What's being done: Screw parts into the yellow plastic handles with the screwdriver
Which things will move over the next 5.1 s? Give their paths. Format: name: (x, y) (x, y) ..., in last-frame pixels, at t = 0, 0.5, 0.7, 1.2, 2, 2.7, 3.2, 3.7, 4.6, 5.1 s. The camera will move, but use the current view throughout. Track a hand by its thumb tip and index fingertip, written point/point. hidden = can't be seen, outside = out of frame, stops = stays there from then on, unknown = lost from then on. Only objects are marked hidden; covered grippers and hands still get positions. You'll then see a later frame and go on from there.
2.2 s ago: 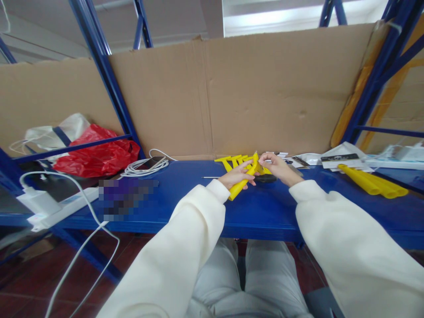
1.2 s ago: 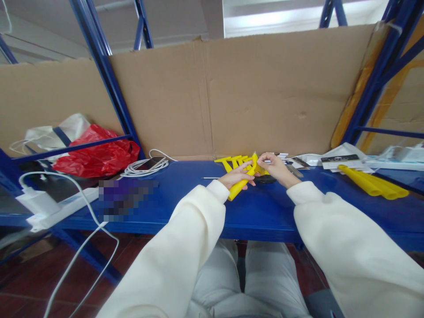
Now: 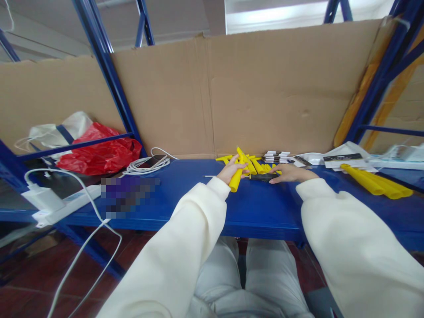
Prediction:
black and yellow screwdriver: (260, 177) (263, 163) (268, 158) (295, 151) (311, 149) (309, 149) (308, 149) (303, 145) (298, 145) (297, 145)
right hand: (266, 182)/(270, 176) (269, 161)/(272, 160) (273, 149)/(279, 153) (310, 131)/(312, 140) (337, 143)/(337, 144) (335, 142)/(332, 144) (333, 142)/(331, 144) (325, 136)/(326, 140) (324, 140)/(322, 144) (328, 131)/(323, 144)

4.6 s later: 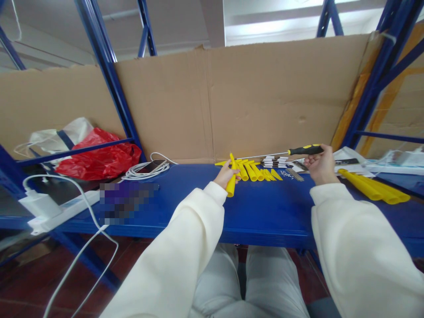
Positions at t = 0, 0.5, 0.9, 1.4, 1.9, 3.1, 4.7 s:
right hand: (321, 146)/(319, 150) (325, 137)/(320, 149) (319, 141)/(319, 148) (318, 143)/(320, 149) (319, 144)/(318, 149) (320, 142)/(323, 151) (320, 146)/(326, 154)

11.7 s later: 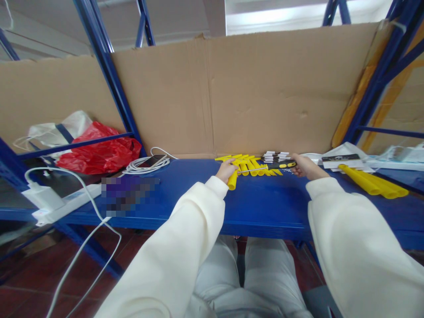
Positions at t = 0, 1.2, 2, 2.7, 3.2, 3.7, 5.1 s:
yellow plastic scraper handle: (233, 177) (234, 180) (234, 182) (234, 181) (234, 179) (229, 171) (217, 157)
black and yellow screwdriver: (274, 166) (269, 176) stops
black and white packaging card: (302, 160) (302, 160) (302, 160) (301, 158) (296, 149) (267, 147) (250, 160)
left hand: (241, 167)/(236, 158) (240, 174)/(239, 164) (239, 173)/(237, 164) (239, 173)/(238, 163) (239, 169)/(234, 160) (231, 161)/(226, 153) (210, 155)/(200, 151)
right hand: (285, 157)/(290, 158) (302, 169)/(306, 165) (301, 168)/(302, 164) (294, 160)/(293, 159) (296, 147)/(301, 149) (274, 147)/(278, 151) (262, 158)/(265, 160)

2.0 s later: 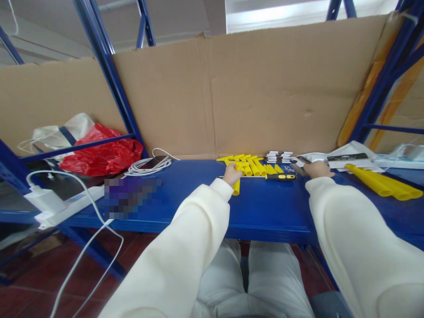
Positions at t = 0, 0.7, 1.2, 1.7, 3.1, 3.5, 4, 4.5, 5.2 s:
yellow plastic scraper handle: (237, 183) (237, 182) (236, 180) (232, 171) (219, 158) (235, 160) (258, 174) (260, 181) (268, 181)
black and white packaging card: (306, 160) (305, 158) (300, 148) (270, 147) (253, 161) (254, 162) (251, 161) (253, 157) (255, 159)
left hand: (242, 174)/(240, 165) (242, 174)/(241, 164) (242, 170)/(237, 160) (234, 161)/(228, 154) (212, 155)/(202, 152) (235, 155)/(223, 152) (240, 151)/(240, 154) (250, 156)/(247, 154) (245, 162)/(239, 157)
right hand: (305, 167)/(307, 164) (298, 159)/(297, 159) (300, 146)/(306, 148) (278, 147)/(281, 151) (266, 158)/(269, 160) (262, 161)/(264, 163) (258, 159)/(264, 162) (260, 156)/(267, 159) (261, 155)/(268, 157)

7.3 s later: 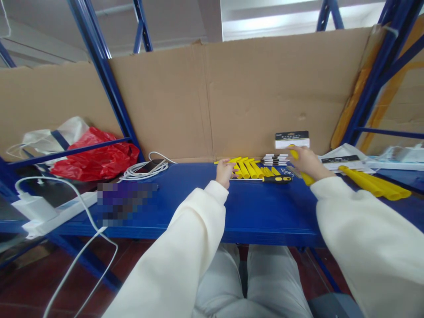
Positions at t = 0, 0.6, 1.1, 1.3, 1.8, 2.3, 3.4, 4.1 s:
yellow plastic scraper handle: (300, 165) (331, 172) (355, 177) (358, 177) (370, 177) stops
black and white packaging card: (292, 140) (323, 152) (347, 160) stops
yellow plastic scraper handle: (225, 163) (225, 163) (225, 163) (225, 163) (225, 167) (224, 168) (250, 166) (245, 171)
small yellow plastic plate: (267, 172) (267, 172) (267, 172) (267, 172) (267, 172) (266, 173) (263, 158) (253, 169)
left hand: (238, 161)/(229, 158) (238, 165)/(233, 160) (233, 165)/(231, 159) (225, 165)/(225, 157) (233, 174)/(231, 171) (223, 173)/(221, 167) (244, 176)/(246, 166) (239, 173)/(240, 168)

